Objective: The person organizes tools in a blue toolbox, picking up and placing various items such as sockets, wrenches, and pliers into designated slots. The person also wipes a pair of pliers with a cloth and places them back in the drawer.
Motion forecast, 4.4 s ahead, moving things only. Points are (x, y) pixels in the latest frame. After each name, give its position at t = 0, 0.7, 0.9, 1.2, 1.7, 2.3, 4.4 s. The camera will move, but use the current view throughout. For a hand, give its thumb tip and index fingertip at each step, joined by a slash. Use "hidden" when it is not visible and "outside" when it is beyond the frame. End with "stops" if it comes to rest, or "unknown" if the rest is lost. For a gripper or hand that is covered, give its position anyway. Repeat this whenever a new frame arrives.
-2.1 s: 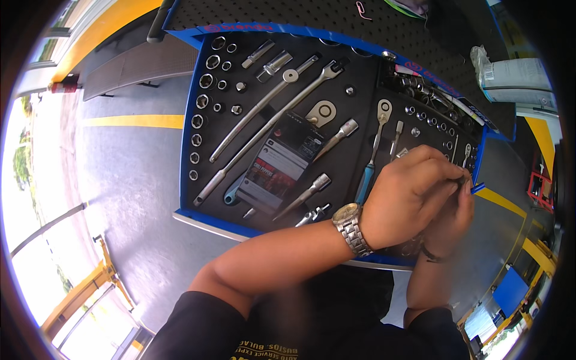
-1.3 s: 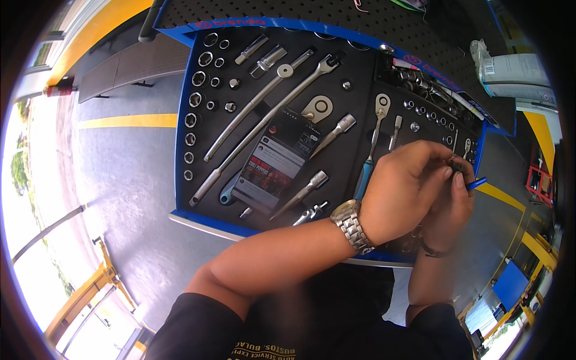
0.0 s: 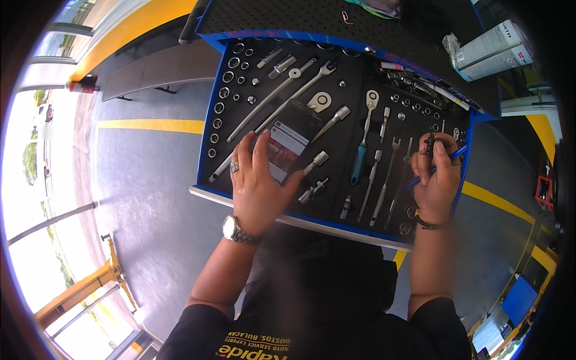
black smartphone: (288, 139) (309, 151) (311, 151) (319, 150) (326, 137) (325, 133) (312, 159)
blue pen: (434, 170) (424, 160) (423, 161) (422, 162) (427, 162) (428, 160) (422, 153)
small black plastic connector: (430, 144) (413, 141) (410, 143) (411, 141) (413, 140) (414, 136) (413, 127)
left hand: (291, 172)/(264, 131) (323, 189)/(288, 136) (327, 188)/(292, 134) (332, 161)/(305, 113) (330, 143)/(307, 99) (331, 141)/(305, 95) (323, 180)/(310, 145)
right hand: (440, 143)/(432, 136) (420, 135)/(415, 132) (416, 139)/(410, 133) (419, 135)/(413, 132) (420, 135)/(415, 134) (422, 132)/(416, 130) (419, 122)/(415, 121)

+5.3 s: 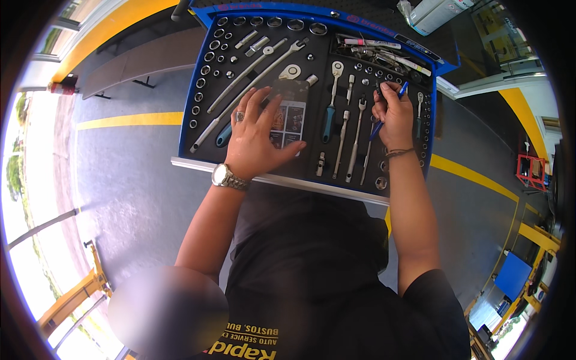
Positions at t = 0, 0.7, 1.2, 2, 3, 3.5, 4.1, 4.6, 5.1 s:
blue pen: (388, 112) (389, 113) (390, 113) (390, 112) (390, 113) (389, 113) (389, 113) (390, 112) (399, 100)
left hand: (296, 142)/(281, 103) (297, 97)/(298, 76) (296, 110)/(299, 84) (292, 84)/(290, 70) (291, 102)/(292, 74) (293, 124)/(296, 84) (294, 98)/(291, 80) (281, 78)/(283, 72) (275, 73)/(276, 71)

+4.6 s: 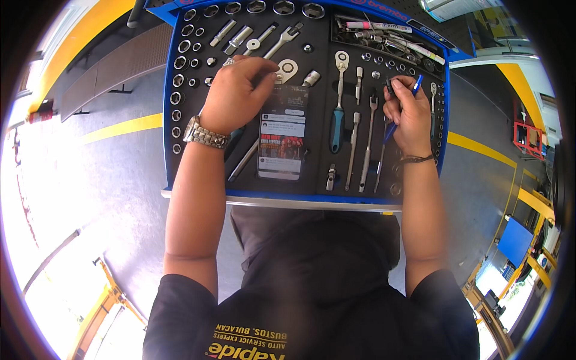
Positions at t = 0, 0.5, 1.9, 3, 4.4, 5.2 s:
blue pen: (403, 109) (414, 96) (418, 96) (421, 96) (417, 97) (407, 110)
small black plastic connector: (390, 86) (392, 94) (395, 100) (397, 99) (394, 99) (393, 94)
left hand: (272, 76)/(274, 68) (265, 72)/(265, 69) (261, 78)/(265, 71) (262, 78)/(266, 69) (264, 80)/(268, 70) (287, 116)/(287, 79)
right hand: (395, 81)/(391, 82) (397, 88)/(392, 86) (400, 93)/(393, 88) (401, 94)/(390, 87) (401, 94)/(393, 86) (399, 88)/(393, 83)

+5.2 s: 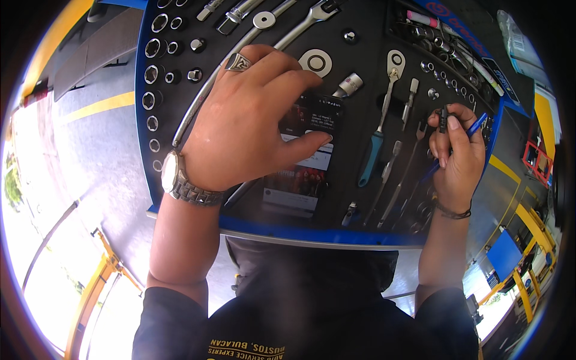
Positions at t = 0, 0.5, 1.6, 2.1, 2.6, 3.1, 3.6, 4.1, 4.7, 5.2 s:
black smartphone: (302, 162) (302, 162) (313, 128) (314, 125) (306, 145) (309, 143) (367, 193) (378, 222) (387, 302) (388, 345)
blue pen: (455, 146) (453, 147) (434, 124) (429, 108) (435, 106) (438, 107) (434, 117) (438, 124) stops
small black plastic connector: (443, 120) (442, 120) (414, 103) (405, 97) (412, 95) (412, 95) (414, 95) (423, 95) (432, 96) (429, 98)
left hand: (307, 132)/(314, 81) (302, 91)/(302, 76) (328, 134)/(292, 75) (321, 130)/(298, 62) (321, 157)/(277, 80) (305, 179)/(279, 113) (317, 205)/(330, 182) (332, 227)/(326, 228) (338, 259)/(276, 330) (340, 272)/outside
right hand: (453, 117)/(446, 105) (452, 118)/(445, 105) (422, 97)/(417, 87) (415, 92)/(409, 84) (421, 93)/(413, 87) (422, 91)/(415, 85) (423, 92)/(417, 83) (430, 95)/(424, 87) (434, 94)/(429, 86) (435, 95)/(430, 87)

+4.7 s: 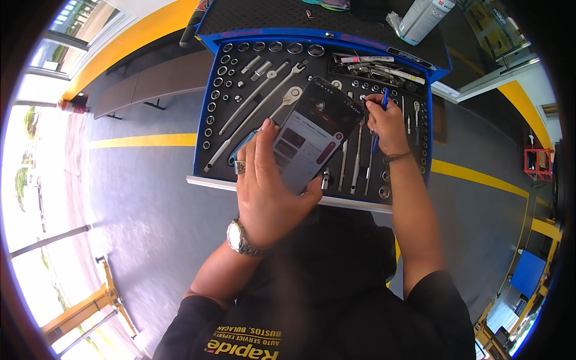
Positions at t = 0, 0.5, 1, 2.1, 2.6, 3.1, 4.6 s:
black smartphone: (313, 133) (311, 132) (288, 97) (255, 16) stops
small black plastic connector: (367, 104) (366, 106) (364, 108) (355, 112) (350, 118) (349, 122) (346, 112)
left hand: (307, 176)/(263, 116) (307, 177)/(237, 120) (290, 133)/(241, 81) (356, 128)/(351, 98) (340, 120)/(342, 114) (340, 123)/(341, 114) (341, 120)/(347, 100)
right hand: (367, 102)/(364, 99) (368, 102)/(365, 100) (368, 104)/(364, 102) (360, 109)/(357, 106) (356, 117)/(353, 114) (354, 123)/(353, 115) (358, 123)/(361, 120)

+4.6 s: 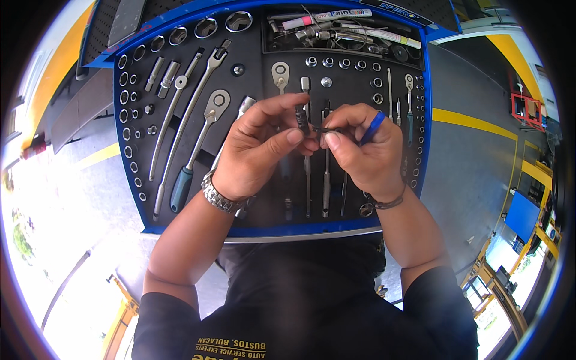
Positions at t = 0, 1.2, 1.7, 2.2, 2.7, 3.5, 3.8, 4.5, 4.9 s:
blue pen: (367, 134) (360, 131) (357, 128) (352, 133) (352, 135) (349, 136) (350, 138) (346, 129) (339, 111)
small black plastic connector: (302, 120) (304, 123) (306, 120) (307, 120) (306, 129) (312, 128) (313, 127) (272, 37) hidden
left hand: (296, 137)/(302, 97) (294, 137)/(291, 114) (301, 137)/(299, 111) (305, 143)/(304, 98) (283, 132)/(300, 106) (301, 141)/(307, 120) (302, 138)/(306, 121) (273, 50)/(269, 32) (296, 129)/(297, 109)
right hand: (325, 136)/(328, 129) (321, 134)/(315, 117) (321, 131)/(314, 116) (318, 131)/(315, 120) (323, 130)/(315, 124) (326, 121)/(320, 127) (326, 117)/(321, 130) (376, 81)/(336, 106) (353, 99)/(338, 97)

